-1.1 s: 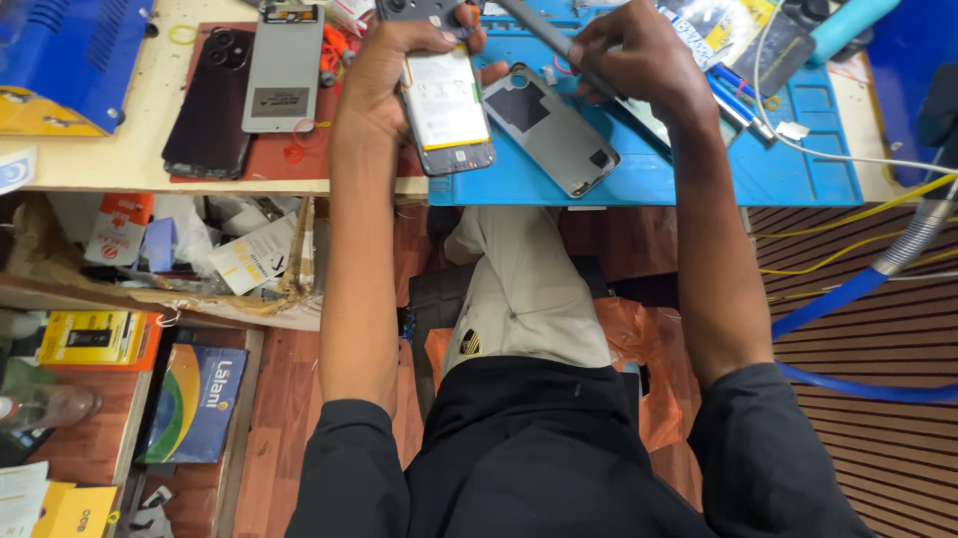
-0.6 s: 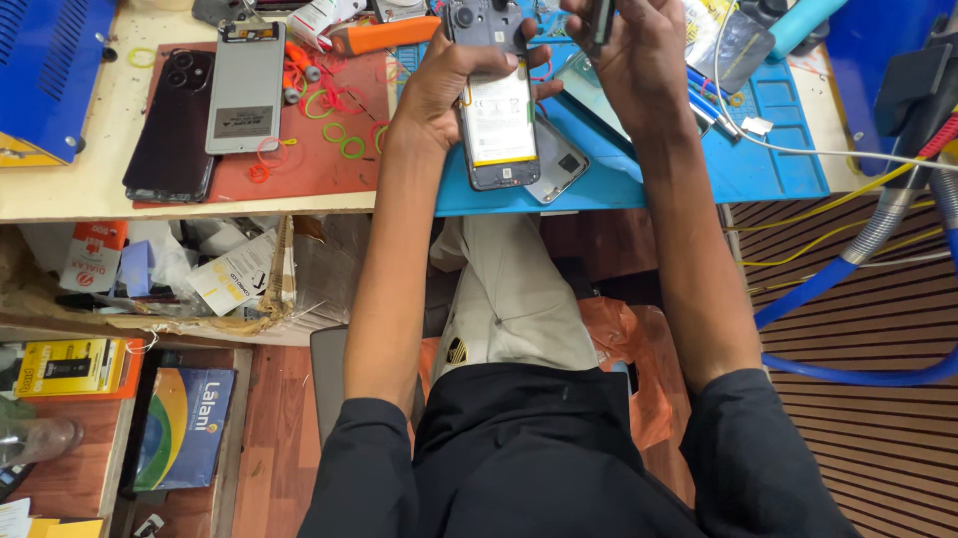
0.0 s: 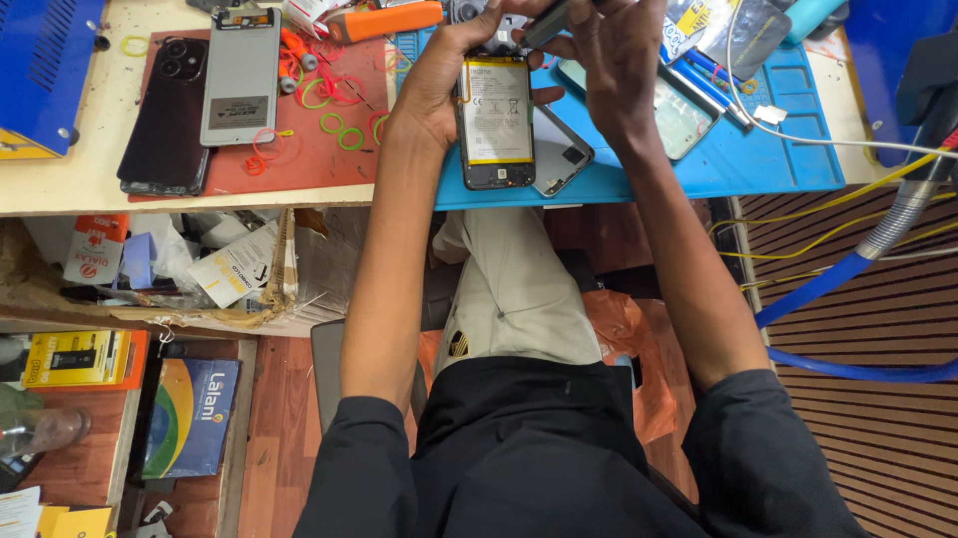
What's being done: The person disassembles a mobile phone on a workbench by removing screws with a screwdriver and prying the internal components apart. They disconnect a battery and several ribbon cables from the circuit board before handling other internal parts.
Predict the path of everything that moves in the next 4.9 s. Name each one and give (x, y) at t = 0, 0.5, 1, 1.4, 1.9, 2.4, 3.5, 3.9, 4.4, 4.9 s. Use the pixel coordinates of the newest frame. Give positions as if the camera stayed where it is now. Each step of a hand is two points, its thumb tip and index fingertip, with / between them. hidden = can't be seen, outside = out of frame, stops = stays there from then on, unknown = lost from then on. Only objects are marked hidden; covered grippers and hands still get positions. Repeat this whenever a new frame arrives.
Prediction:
opened phone with exposed battery: (494, 96) (497, 97) (500, 96) (499, 98) (496, 102) (496, 100) (365, 76) (351, 90) (357, 96) (367, 102)
dark grey pen-style screwdriver: (557, 18) (557, 20) (557, 20) (554, 24) (573, 5) (579, 0) outside (425, 10) (425, 25) (429, 26)
left hand: (494, 3)/(518, 14) (492, 7)/(517, 17) (490, 10)/(519, 18) (490, 9)/(518, 27) outside/(521, 9) outside/(520, 12) outside outside outside/(331, 8) outside/(344, 16)
right hand: outside (572, 14)/outside (554, 20)/outside (553, 19)/outside (549, 22)/outside (544, 18)/outside (543, 12)/outside (460, 51)/(450, 36) (439, 66)/(432, 39) (443, 65)/(438, 37)

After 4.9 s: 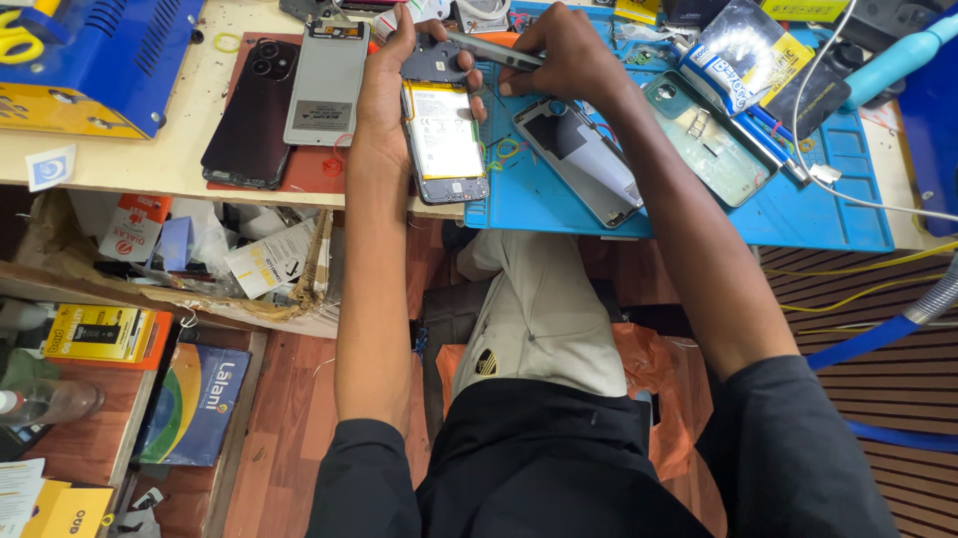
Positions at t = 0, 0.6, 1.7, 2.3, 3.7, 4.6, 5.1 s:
opened phone with exposed battery: (442, 118) (478, 138) (574, 141) (572, 143) (564, 147) stops
dark grey pen-style screwdriver: (501, 54) (537, 46) (645, 15) (635, 25) (668, 29) (695, 18) (701, 18)
left hand: (394, 9)/(435, 37) (426, 13)/(505, 43) outside/(635, 52) outside/(629, 67) (599, 58)/(611, 61) (608, 83)/(606, 66) (607, 85)/(609, 61)
right hand: (509, 91)/(509, 65) (513, 72)/(508, 63) (608, 67)/(605, 59) (602, 74)/(603, 65) (652, 35)/outside (662, 33)/outside (652, 39)/(685, 11)

